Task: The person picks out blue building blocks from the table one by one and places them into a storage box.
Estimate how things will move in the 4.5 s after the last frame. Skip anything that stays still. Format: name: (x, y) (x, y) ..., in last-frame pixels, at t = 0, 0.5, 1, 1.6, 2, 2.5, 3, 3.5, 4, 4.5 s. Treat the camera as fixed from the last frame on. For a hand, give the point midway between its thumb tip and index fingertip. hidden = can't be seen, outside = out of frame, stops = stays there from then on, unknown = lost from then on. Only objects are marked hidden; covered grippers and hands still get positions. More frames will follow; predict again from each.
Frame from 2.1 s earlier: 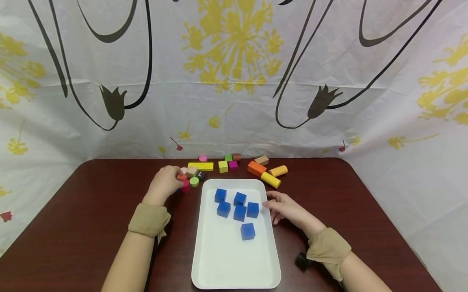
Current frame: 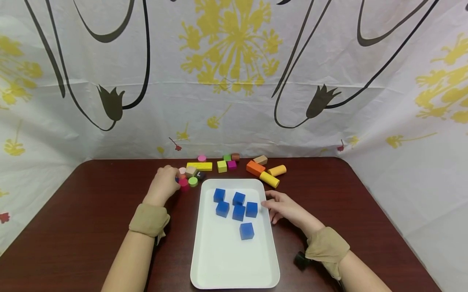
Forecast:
blue wooden cube block: (176, 180) (176, 176) (182, 174) (195, 176) (205, 181) (217, 191) (232, 206) (245, 222) (253, 238) (254, 255)
left hand: (183, 183) (182, 179) (190, 177) (204, 178) (216, 183) (229, 193) (243, 208) (256, 226) (262, 242) (263, 260)

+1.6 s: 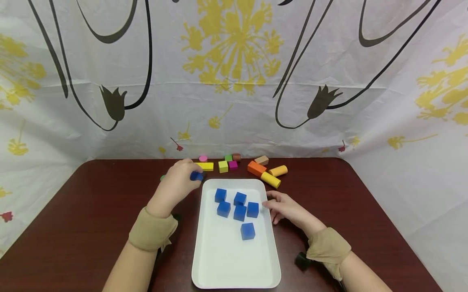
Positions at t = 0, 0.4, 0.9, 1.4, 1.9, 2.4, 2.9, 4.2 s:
blue wooden cube block: (197, 176) (207, 181) (219, 191) (233, 206) (246, 222) (254, 238) (255, 255) hidden
left hand: (206, 178) (217, 183) (230, 193) (244, 208) (257, 226) (263, 242) (264, 260) (265, 264)

